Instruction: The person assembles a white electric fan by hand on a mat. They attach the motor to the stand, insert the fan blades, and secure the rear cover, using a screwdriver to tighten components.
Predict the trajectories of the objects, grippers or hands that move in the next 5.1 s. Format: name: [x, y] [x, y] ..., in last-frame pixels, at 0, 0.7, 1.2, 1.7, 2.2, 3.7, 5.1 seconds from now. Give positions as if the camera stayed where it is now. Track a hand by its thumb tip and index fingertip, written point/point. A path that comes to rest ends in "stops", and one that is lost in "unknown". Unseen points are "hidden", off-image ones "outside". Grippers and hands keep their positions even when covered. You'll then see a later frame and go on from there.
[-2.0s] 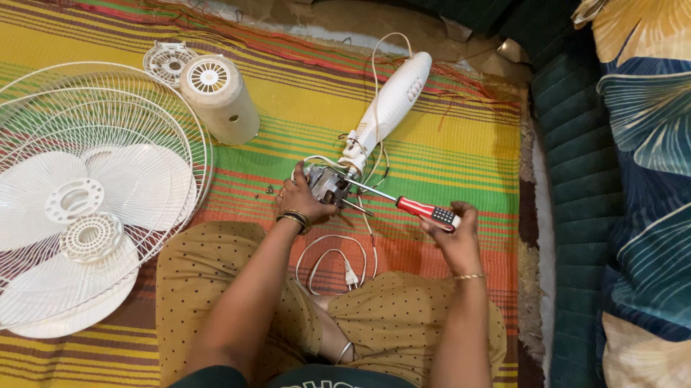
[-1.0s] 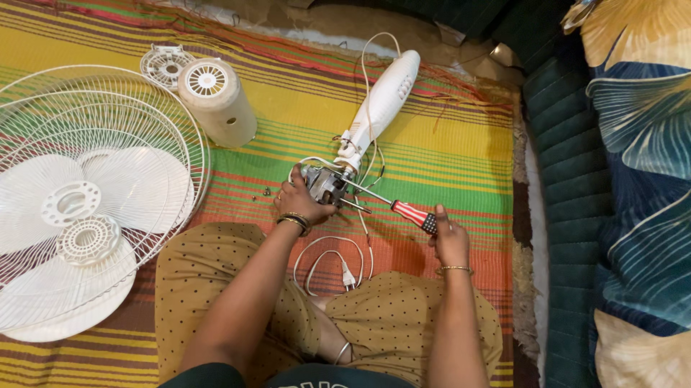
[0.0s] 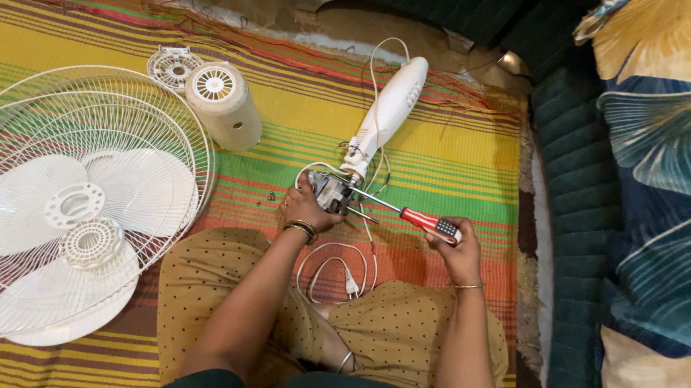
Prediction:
screwdriver with flag-patterned handle: [417, 219] [415, 219] [449, 202] [463, 215] stops
white power cord with plug: [337, 266] [337, 266] [337, 266] [337, 266] [337, 266] [337, 266] [511, 204]
left hand: [341, 220]/[303, 169] [341, 223]/[305, 171] [345, 221]/[306, 167] [358, 228]/[348, 207] [385, 290]/[387, 284] [326, 200]/[318, 191] [475, 145]/[466, 134]
right hand: [430, 236]/[443, 223] [437, 220]/[428, 228] [477, 212]/[466, 215] [447, 221]/[464, 221] [460, 238]/[460, 233] [410, 183]/[412, 175] [479, 148]/[480, 146]

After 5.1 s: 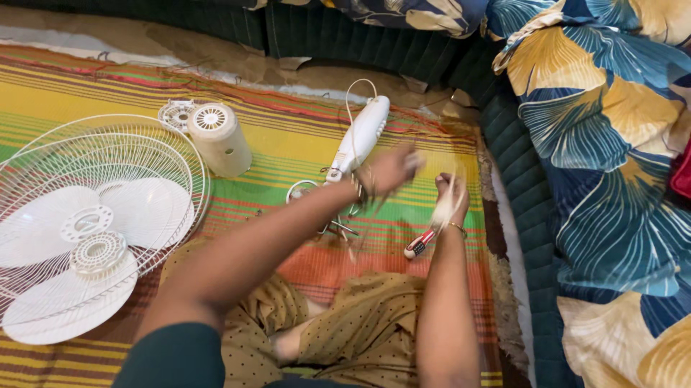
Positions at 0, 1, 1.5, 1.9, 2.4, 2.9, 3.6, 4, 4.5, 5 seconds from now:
fan motor with white stand: [333, 216] [333, 216] [333, 216] [333, 216] [315, 208] [334, 183] [451, 186] [467, 213] [416, 212] [326, 180]
white power cord with plug: [446, 203] [361, 163] [367, 175] [299, 91] [275, 92] stops
left hand: [419, 164]/[413, 158] [367, 134]/[353, 133] [361, 180]/[358, 174] [308, 130]/[292, 123] [287, 198]/[299, 204] [276, 184]/[290, 177] [381, 210]/[354, 151] [410, 260]/[392, 169] [366, 255]/[339, 124] [276, 176]/[302, 143]
right hand: [438, 177]/[440, 176] [405, 190]/[408, 193] [381, 165]/[381, 148] [373, 181]/[373, 176] [330, 231]/[339, 225] [345, 215]/[355, 215] [448, 224]/[457, 189] [495, 253]/[480, 250] [445, 244]/[437, 226] [399, 195]/[405, 188]

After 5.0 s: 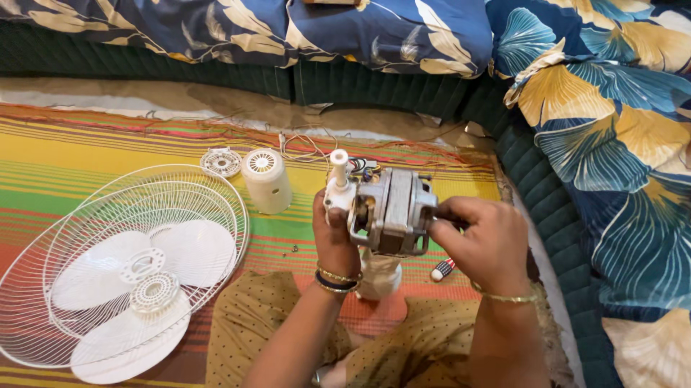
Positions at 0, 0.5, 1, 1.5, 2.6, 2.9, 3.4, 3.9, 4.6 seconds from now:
fan motor with white stand: [389, 212] [394, 229] [426, 194] [454, 201] [489, 187] [490, 174] [479, 183] [487, 164] [463, 147]
left hand: [332, 213]/[343, 185] [385, 272]/[346, 164] [399, 252]/[373, 153] [419, 257]/[407, 176] [467, 254]/[425, 182] [456, 231]/[422, 177] [418, 200]/[380, 131] [414, 249]/[440, 140] [428, 216]/[414, 134]
right hand: [435, 223]/[439, 217] [441, 223]/[451, 214] [472, 241]/[456, 162] [457, 263]/[460, 178] [513, 206]/[465, 155] [512, 214]/[486, 157] [444, 239]/[474, 178] [457, 232]/[471, 165] [455, 219]/[453, 163]

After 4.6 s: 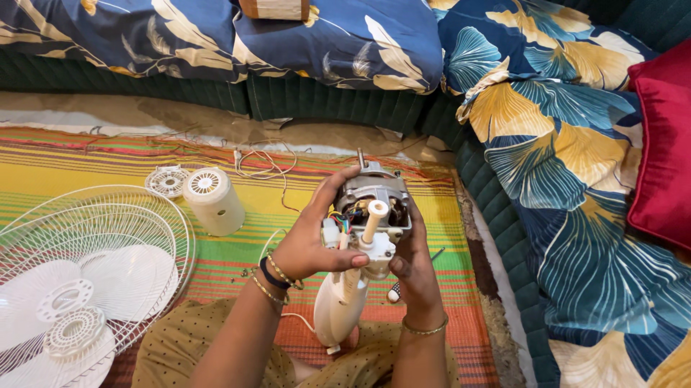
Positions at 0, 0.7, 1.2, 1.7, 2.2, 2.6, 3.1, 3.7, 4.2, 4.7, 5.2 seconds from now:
fan motor with white stand: [370, 213] [357, 216] [382, 224] [394, 224] [388, 223] [373, 221] [380, 238] [376, 229] [368, 214] [337, 208] [347, 225]
left hand: [365, 263]/[356, 170] [318, 278]/[336, 167] [354, 277]/[349, 188] [375, 257]/[356, 196] [358, 253]/[347, 204] [346, 254]/[330, 210] [357, 309]/[339, 246] [357, 304]/[340, 200] [372, 276]/[313, 183] [345, 259]/[278, 184] [353, 282]/[298, 180]
right hand: [396, 263]/[403, 196] [342, 291]/[398, 203] [420, 266]/[404, 210] [431, 246]/[424, 216] [429, 247]/[421, 220] [378, 278]/[397, 249] [344, 258]/[364, 234] [340, 266]/[352, 253] [340, 259]/[355, 237] [324, 282]/[342, 251] [407, 279]/[406, 222]

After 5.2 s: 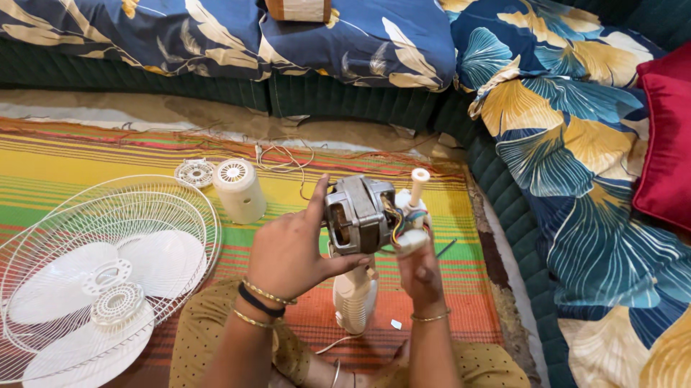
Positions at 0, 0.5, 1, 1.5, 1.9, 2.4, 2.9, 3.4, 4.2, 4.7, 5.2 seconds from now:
fan motor with white stand: [362, 216] [367, 213] [377, 217] [377, 214] [371, 225] [357, 228] [327, 220] [316, 216] [314, 214] [310, 213] [329, 224]
left hand: [368, 265]/[318, 169] [368, 267]/[330, 171] [364, 262]/[363, 170] [370, 255]/[361, 168] [365, 268]/[355, 177] [350, 268]/[341, 187] [320, 255]/[315, 186] [313, 249]/[301, 185] [326, 239]/[285, 190] [327, 231]/[278, 194] [345, 248]/[288, 206]
right hand: [417, 269]/[417, 217] [390, 237]/[409, 203] [415, 234]/[420, 214] [410, 239]/[423, 217] [422, 241]/[424, 223] [394, 253]/[417, 231] [352, 266]/[369, 226] [370, 243]/[372, 221] [371, 235]/[377, 216] [337, 245]/[350, 244] [332, 250]/[358, 233]

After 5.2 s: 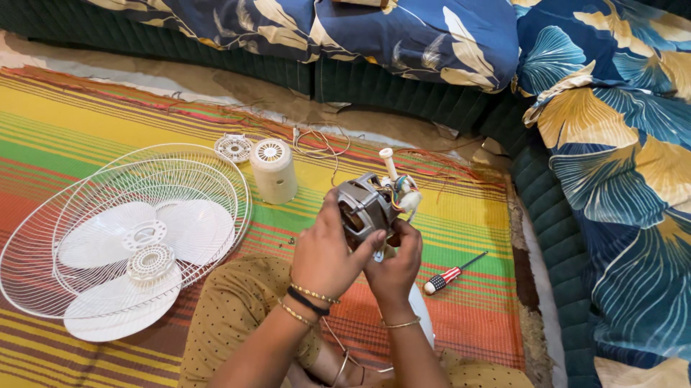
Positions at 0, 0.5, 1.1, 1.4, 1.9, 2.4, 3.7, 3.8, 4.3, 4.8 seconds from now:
fan motor with white stand: [367, 209] [367, 229] [371, 240] [368, 248] [344, 257] [339, 256] [333, 254] [330, 254] [332, 255] [333, 267]
left hand: [382, 236]/[327, 186] [349, 251]/[338, 187] [358, 273]/[358, 201] [349, 283]/[356, 212] [332, 266]/[337, 242] [328, 266]/[344, 260] [316, 278]/[331, 233] [315, 275]/[328, 232] [300, 268]/[328, 235] [310, 250]/[330, 262]
right hand: [365, 236]/[395, 222] [363, 266]/[398, 239] [374, 280]/[409, 245] [375, 287]/[409, 242] [346, 277]/[364, 250] [329, 268]/[361, 235] [315, 274]/[353, 238] [314, 277]/[353, 238] [321, 280]/[360, 243] [317, 277]/[348, 252]

